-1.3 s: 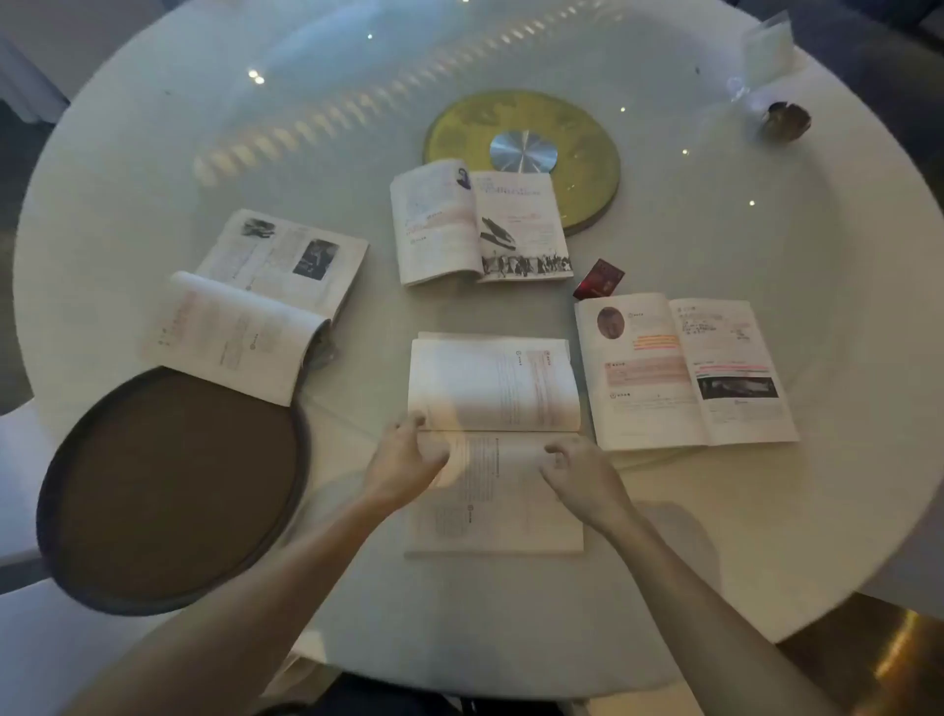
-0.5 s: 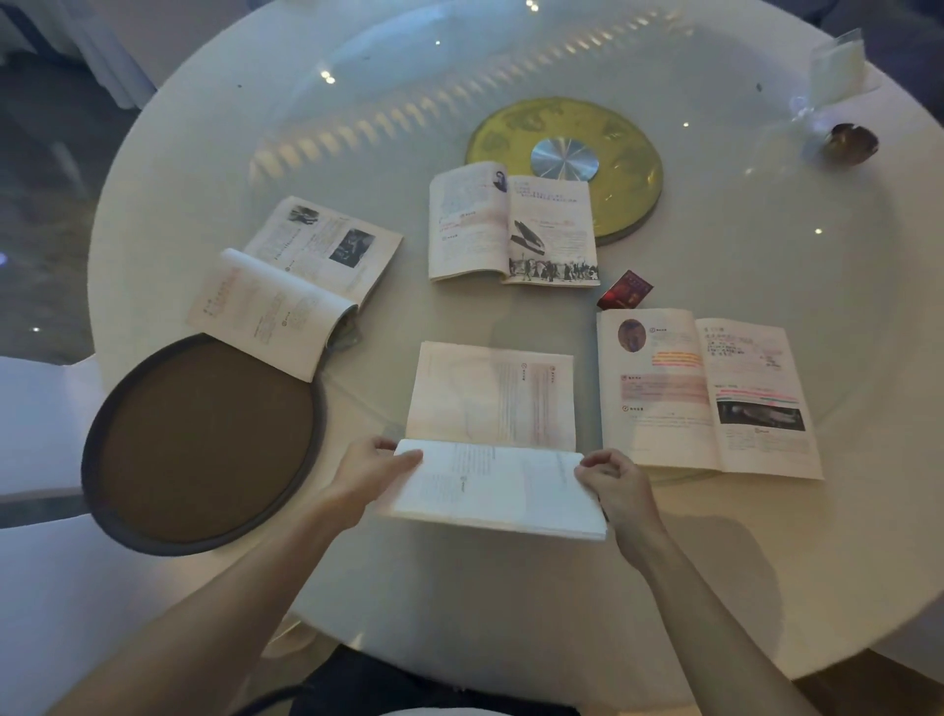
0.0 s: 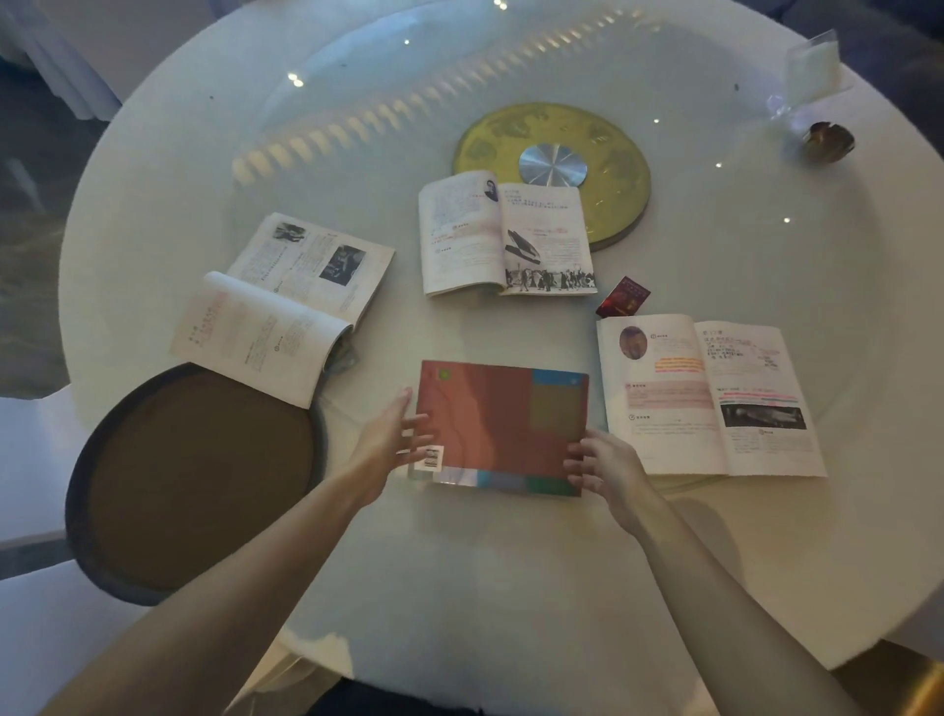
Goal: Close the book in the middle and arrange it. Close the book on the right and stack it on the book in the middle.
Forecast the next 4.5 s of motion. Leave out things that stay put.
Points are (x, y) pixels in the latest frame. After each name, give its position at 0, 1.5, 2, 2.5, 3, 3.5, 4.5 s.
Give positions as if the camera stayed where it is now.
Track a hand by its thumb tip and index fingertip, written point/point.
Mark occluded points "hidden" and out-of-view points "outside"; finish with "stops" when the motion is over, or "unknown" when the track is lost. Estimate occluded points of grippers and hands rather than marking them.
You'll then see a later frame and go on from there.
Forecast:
World History textbook with plain beige cover: (501, 428) (464, 430) (467, 425) (444, 404) stops
Chinese History textbook with horse chariot cover: (711, 396) (711, 396) (711, 396) (711, 396) (701, 400) (709, 414) (702, 443)
left hand: (424, 398)/(425, 407) (406, 416)/(418, 419) (417, 433)/(413, 428) (588, 422)/(563, 410) (635, 405)/(615, 410) (679, 410)/(652, 415) (663, 438)/(646, 431)
right hand: (583, 447)/(576, 432) (496, 481)/(495, 480) (512, 472)/(505, 484) (676, 436)/(671, 434) (787, 449)/(803, 449) (777, 473)/(782, 470) (737, 497)/(746, 467)

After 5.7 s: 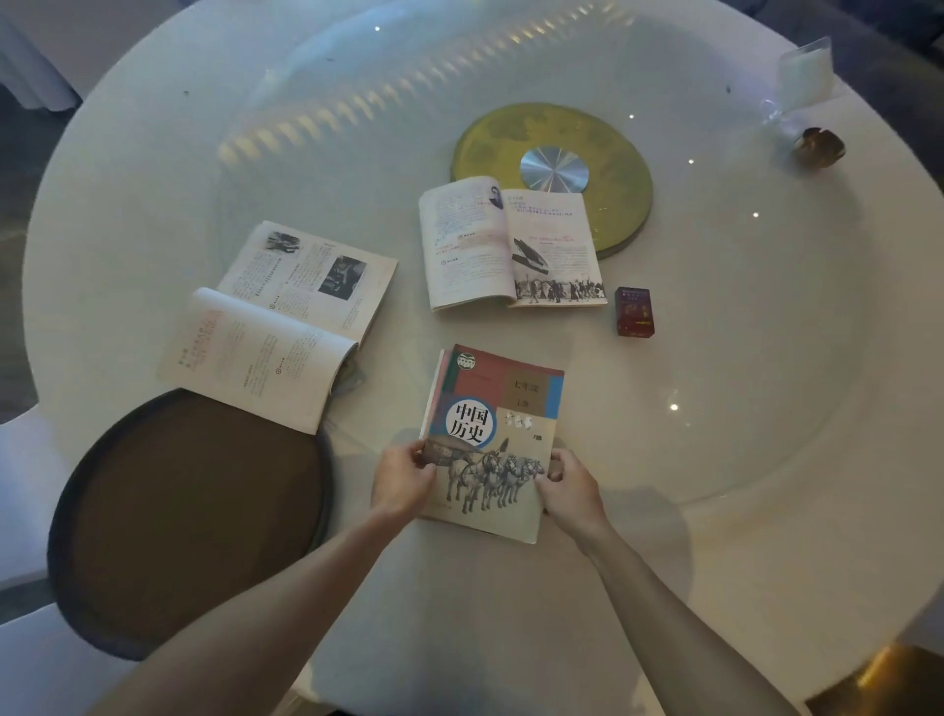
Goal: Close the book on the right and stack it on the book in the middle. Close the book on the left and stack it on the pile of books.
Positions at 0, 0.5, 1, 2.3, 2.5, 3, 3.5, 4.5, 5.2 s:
World History textbook with warship cover: (280, 325) (280, 325) (280, 325) (320, 339) (333, 330) (345, 311) (347, 321) (442, 328) (504, 458)
left hand: (429, 468)/(437, 454) (431, 484)/(433, 478) (384, 443)/(369, 429) (196, 317)/(197, 328) (203, 303)/(220, 318) (218, 322)/(230, 326) (296, 325)/(296, 336) (377, 309)/(383, 301) (433, 439)/(432, 420)
right hand: (539, 475)/(536, 461) (523, 479)/(517, 462) (496, 415)/(509, 385) (353, 348)/(349, 357) (367, 321)/(360, 327) (383, 254)/(372, 270) (357, 280)/(369, 264) (463, 347)/(446, 343) (546, 456)/(537, 463)

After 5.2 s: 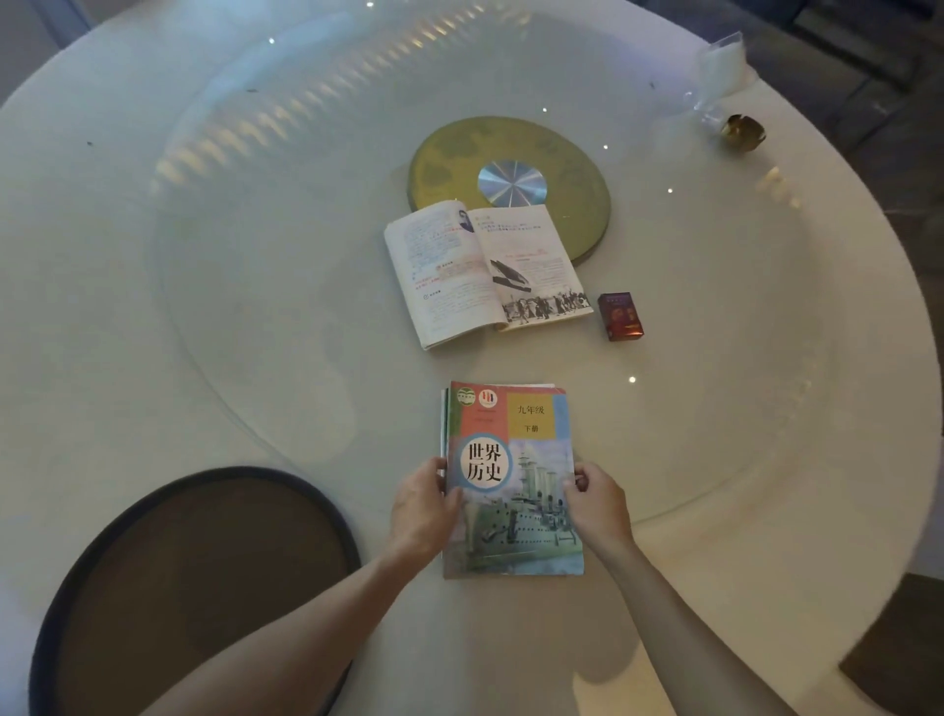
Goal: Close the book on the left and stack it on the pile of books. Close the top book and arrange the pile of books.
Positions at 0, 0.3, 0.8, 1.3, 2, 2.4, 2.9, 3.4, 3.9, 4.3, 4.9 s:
World History textbook with warship cover: (512, 480) (506, 483) (484, 515) (484, 515) (484, 515) (484, 515) (484, 515) (484, 515) (484, 515) hidden hidden
Chinese History textbook with golden relief cover: (487, 272) (487, 272) (487, 272) (487, 269) (513, 276) (520, 309) (523, 307) (529, 321) (514, 444) (509, 479) (506, 480)
left hand: (457, 488)/(450, 468) (455, 496)/(445, 482) (455, 358)/(430, 365) (446, 299)/(420, 314) (491, 290)/(467, 280) (497, 308)/(473, 306) (497, 311)/(489, 309) (506, 322)/(502, 315) (469, 458)/(459, 455) (465, 512)/(453, 498) (456, 497)/(455, 499)
right hand: (571, 481)/(564, 490) (565, 489)/(561, 492) (581, 368)/(584, 366) (562, 284)/(570, 277) (554, 316)/(552, 307) (576, 348)/(551, 344) (568, 329)/(561, 339) (572, 341)/(564, 340) (562, 454)/(562, 451) (560, 487)/(564, 481) (567, 481)/(568, 506)

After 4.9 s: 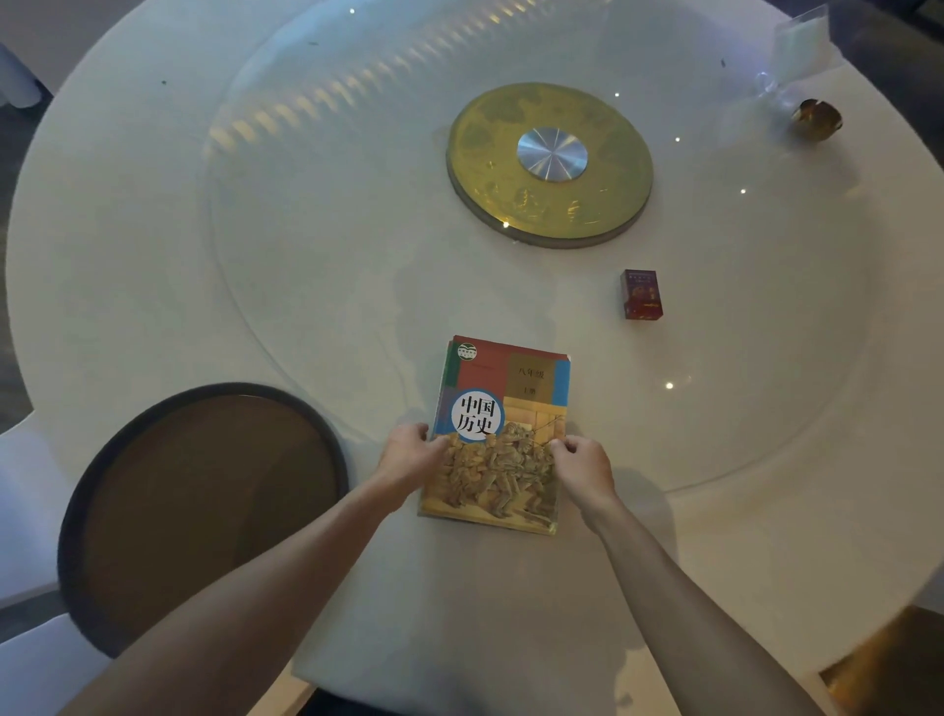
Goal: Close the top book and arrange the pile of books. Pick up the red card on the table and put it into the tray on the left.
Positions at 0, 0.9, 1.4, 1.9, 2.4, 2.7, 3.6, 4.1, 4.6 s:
Chinese History textbook with golden relief cover: (497, 434) (497, 433) (532, 395) stops
small red card box: (642, 294) (642, 294) (642, 294) (642, 294) (642, 294) (643, 296) (493, 310) (282, 406) (275, 467)
left hand: (444, 439)/(444, 443) (463, 434)/(458, 442) (493, 407)/(496, 405) (514, 352)/(492, 343) (637, 271)/(628, 254) (640, 285)/(631, 271) (456, 306)/(447, 304) (243, 422)/(232, 426) (238, 494)/(227, 493)
right hand: (557, 443)/(553, 467) (553, 438)/(548, 450) (586, 405)/(583, 425) (618, 372)/(608, 388) (657, 325)/(656, 323) (657, 315)/(652, 314) (500, 322)/(507, 322) (297, 398)/(300, 393) (273, 450)/(292, 438)

